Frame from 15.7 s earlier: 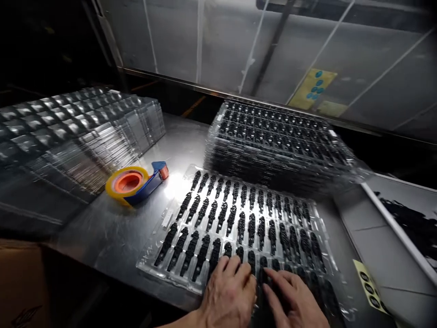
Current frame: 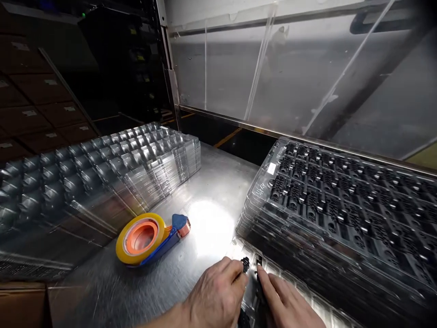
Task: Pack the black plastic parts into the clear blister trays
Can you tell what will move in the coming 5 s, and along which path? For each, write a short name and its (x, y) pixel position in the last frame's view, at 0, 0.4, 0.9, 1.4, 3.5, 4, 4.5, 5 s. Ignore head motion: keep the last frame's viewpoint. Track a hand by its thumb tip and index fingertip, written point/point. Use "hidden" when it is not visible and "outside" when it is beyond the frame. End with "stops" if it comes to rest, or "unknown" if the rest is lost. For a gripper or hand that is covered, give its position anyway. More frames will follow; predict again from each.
black plastic part: (244, 266) (245, 263) (240, 266) (240, 265) (235, 275) stops
black plastic part: (259, 276) (254, 280) (249, 305) (248, 295) (248, 284) stops
black plastic part: hidden hidden hidden hidden (259, 327) (270, 309) (273, 310) (267, 300)
left hand: (240, 294)/(247, 291) (238, 280)/(240, 285) (237, 277)/(247, 285) (230, 276)/(237, 273) (262, 299)/(271, 305) (256, 315)/(259, 313) (256, 313)/(262, 314) (255, 307)/(259, 305)
right hand: (270, 296)/(255, 269) (254, 296)/(250, 274) (263, 298)/(266, 311) (254, 281)/(258, 294) outside (303, 306)/(288, 291) (302, 318)/(295, 319) (283, 310)/(275, 313)

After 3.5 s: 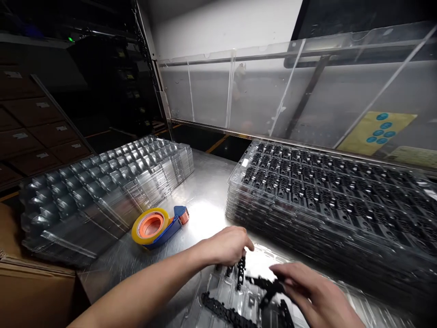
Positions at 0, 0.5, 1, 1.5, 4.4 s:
black plastic part: (241, 270) (249, 260) (252, 261) (248, 255) (238, 249)
black plastic part: (269, 290) (264, 272) (265, 274) (254, 278) (252, 258)
left hand: (243, 253)/(249, 256) (240, 267)/(243, 265) (240, 265)/(245, 266) (239, 262)/(243, 261) outside
right hand: (276, 284)/(263, 273) (270, 253)/(263, 249) (269, 259)/(267, 265) (258, 259)/(254, 263) (369, 322)/(366, 312)

